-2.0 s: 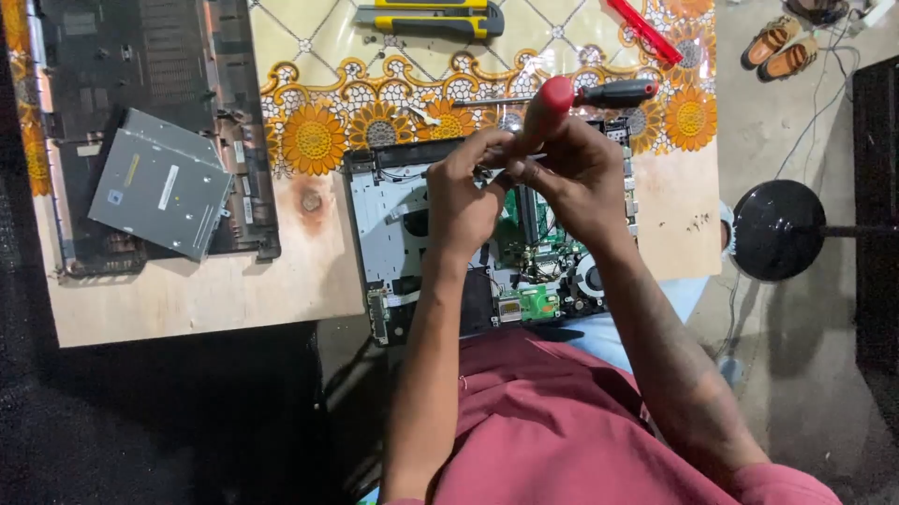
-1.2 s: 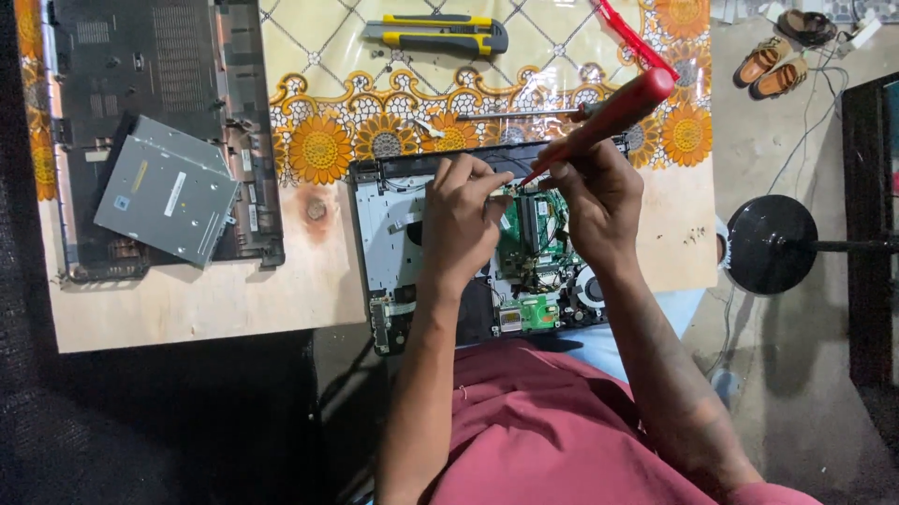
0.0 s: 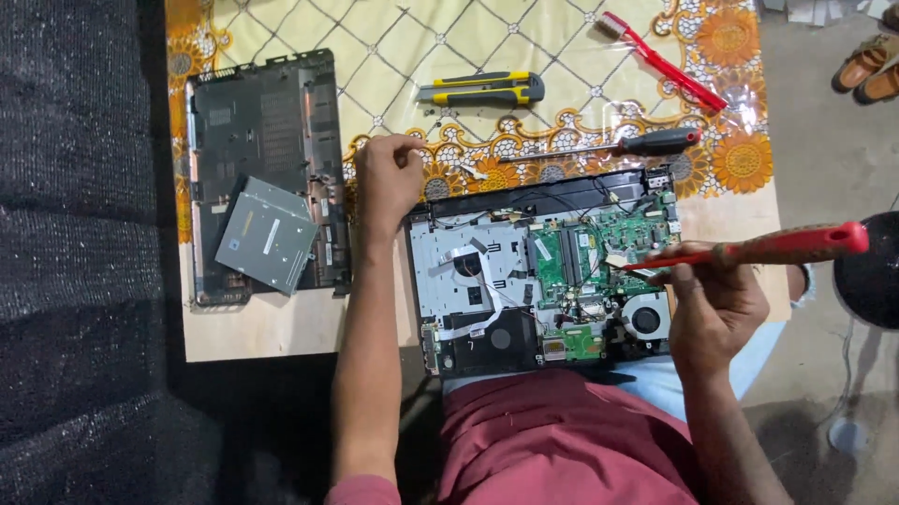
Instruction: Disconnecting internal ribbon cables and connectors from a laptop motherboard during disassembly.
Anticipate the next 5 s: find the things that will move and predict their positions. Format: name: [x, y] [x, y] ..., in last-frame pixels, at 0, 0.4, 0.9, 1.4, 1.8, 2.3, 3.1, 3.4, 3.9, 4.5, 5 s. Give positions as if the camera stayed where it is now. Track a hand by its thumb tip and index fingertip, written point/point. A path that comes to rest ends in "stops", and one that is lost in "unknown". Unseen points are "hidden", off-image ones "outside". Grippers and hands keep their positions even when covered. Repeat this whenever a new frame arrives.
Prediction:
red screwdriver with tan grip: [744, 252] [689, 276] [690, 287] [631, 258] [621, 260] [622, 260] [628, 258] [630, 258] [625, 256] [623, 262] [615, 262]
left hand: [408, 158]/[423, 147] [416, 157]/[424, 152] [412, 151]/[425, 137] [534, 223]/[540, 216] [526, 236]/[536, 228] [525, 221]/[535, 224] [478, 211]/[492, 203] [471, 249]/[483, 239] [493, 243]/[492, 222] [515, 226]/[503, 197] [512, 229]/[512, 224]
right hand: [679, 271]/[697, 247] [639, 283]/[646, 271] [641, 290]/[646, 278] [631, 290]/[623, 284] [622, 294]/[616, 287] [624, 297]/[615, 288] [626, 295]/[621, 286] [628, 292]/[622, 287] [623, 294]/[618, 285] [622, 298]/[620, 288] [614, 297]/[612, 288]

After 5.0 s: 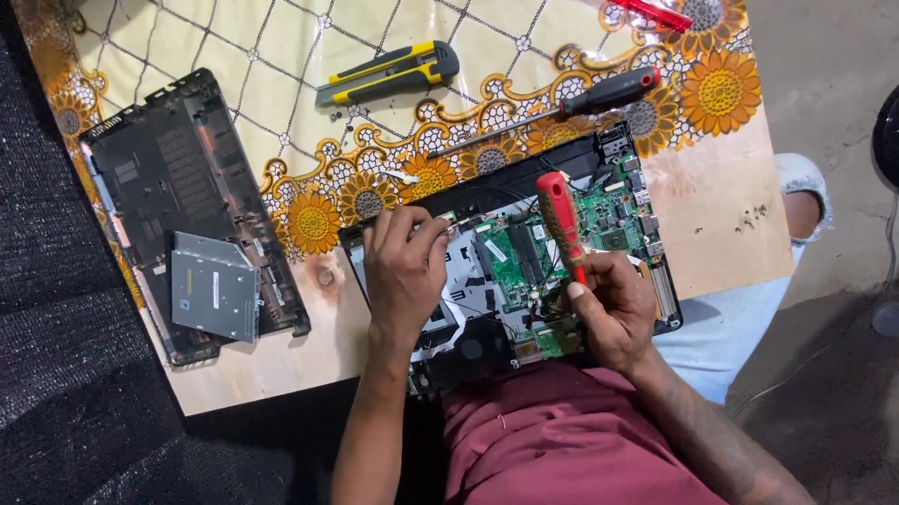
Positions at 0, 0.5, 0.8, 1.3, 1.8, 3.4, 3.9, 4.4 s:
red screwdriver with tan grip: [570, 244] [573, 246] [577, 249] [578, 250] [574, 252] [580, 255] [589, 248] [602, 243]
right hand: [573, 287]/[572, 274] [576, 286]/[574, 275] [577, 289]/[575, 277] [574, 291]/[572, 279] [578, 292]/[574, 283] [583, 297]/[585, 284] [588, 293]/[590, 279] [601, 290]/[602, 277]

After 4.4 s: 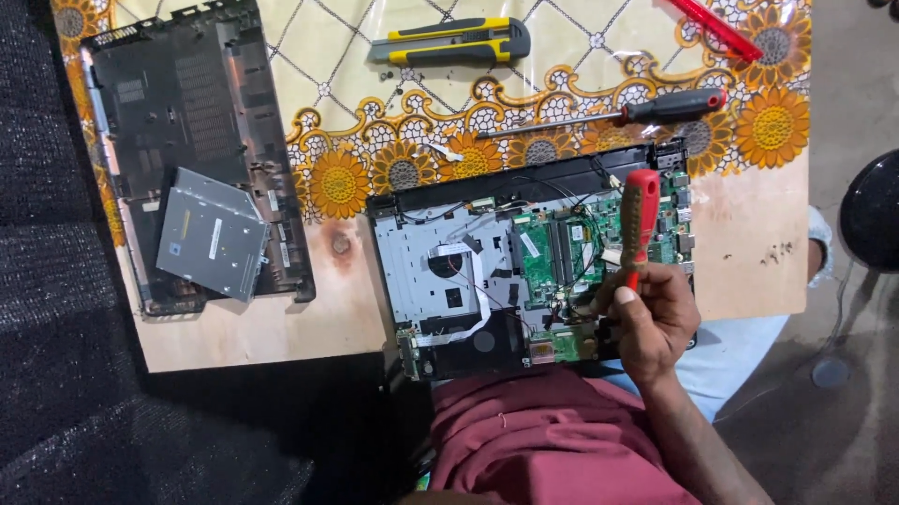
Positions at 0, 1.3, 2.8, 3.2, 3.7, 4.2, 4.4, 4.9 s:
red screwdriver with tan grip: [635, 247] [620, 247] [772, 284] [748, 268] [702, 255] [698, 256] stops
right hand: [627, 292]/[628, 280] [613, 288]/[611, 278] [747, 315]/[745, 299] [730, 300]/[722, 290] [687, 284]/[680, 277] [682, 285]/[675, 277] stops

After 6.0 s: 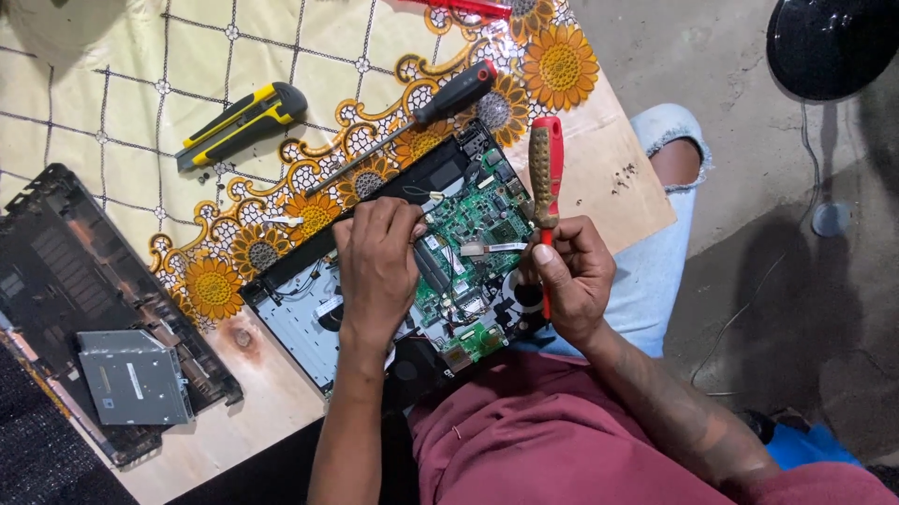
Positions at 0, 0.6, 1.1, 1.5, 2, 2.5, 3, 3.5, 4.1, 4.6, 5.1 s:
red screwdriver with tan grip: [546, 216] [549, 216] [551, 214] [551, 217] [563, 218] [566, 216] [560, 217] [551, 222] [560, 221] [554, 218] [575, 209]
left hand: [421, 219]/[424, 216] [423, 219]/[427, 216] [420, 220]/[426, 219] [423, 214]/[426, 213] [402, 152]/[390, 126] [470, 187]/[480, 174] [494, 166]/[487, 170] [509, 169]/[492, 160] [470, 144]/[473, 144] [460, 182]/[473, 150] [462, 169]/[463, 172]
right hand: [540, 249]/[539, 240] [545, 249]/[542, 238] [545, 248]/[543, 240] [546, 247]/[544, 241] [557, 248]/[554, 239] [560, 251]/[555, 240] [555, 249]/[550, 242] [550, 255]/[545, 247] [556, 256]/[549, 243] [549, 253]/[544, 240] [572, 242]/[562, 233]

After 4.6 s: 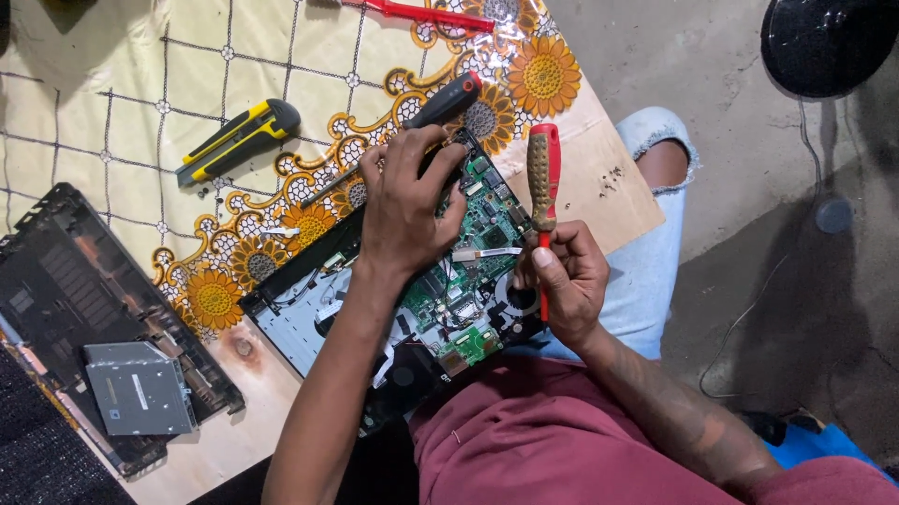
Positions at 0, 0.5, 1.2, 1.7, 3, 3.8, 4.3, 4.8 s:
red screwdriver with tan grip: [544, 219] [564, 209] [560, 190] [558, 183] [520, 186] [499, 205] [482, 182] [481, 194]
left hand: [453, 187]/[464, 156] [454, 175]/[456, 178] [450, 201]/[464, 175] [521, 233]/[540, 170] [481, 247]/[519, 215] [488, 256]/[486, 242] [467, 232]/[458, 204] [478, 238]/[455, 204]
right hand: [540, 253]/[535, 241] [561, 241]/[552, 234] [509, 202]/[516, 198] [538, 202]/[530, 196] [532, 198]/[511, 187] [505, 209]/[490, 199] [502, 208]/[485, 201] [510, 220]/[493, 209]

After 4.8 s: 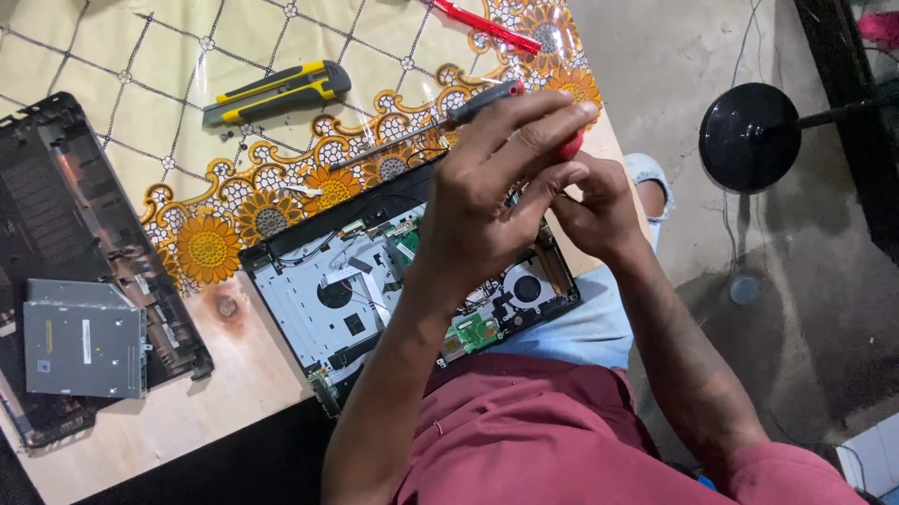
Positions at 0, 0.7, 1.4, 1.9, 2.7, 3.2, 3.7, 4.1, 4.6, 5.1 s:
red screwdriver with tan grip: [559, 151] [582, 153] [645, 170] [682, 178] [679, 190] [686, 195] [687, 200] [686, 203] [695, 208] [687, 212]
left hand: [577, 169]/[591, 115] [535, 169]/[536, 125] [514, 191]/[516, 185] [513, 192]/[517, 187] [517, 181]/[510, 169] [228, 163]/[232, 168] [226, 162]/[230, 169] [222, 155]/[226, 148] [233, 155]/[237, 158] [227, 158]/[232, 152]
right hand: [552, 201]/[544, 184] [537, 181]/[541, 166] [574, 180]/[590, 165] [609, 188]/[629, 174] [619, 193]/[643, 180] [625, 200]/[643, 185] [633, 205]/[652, 191] [628, 210]/[647, 197] [634, 214]/[656, 202] [629, 217]/[647, 204]

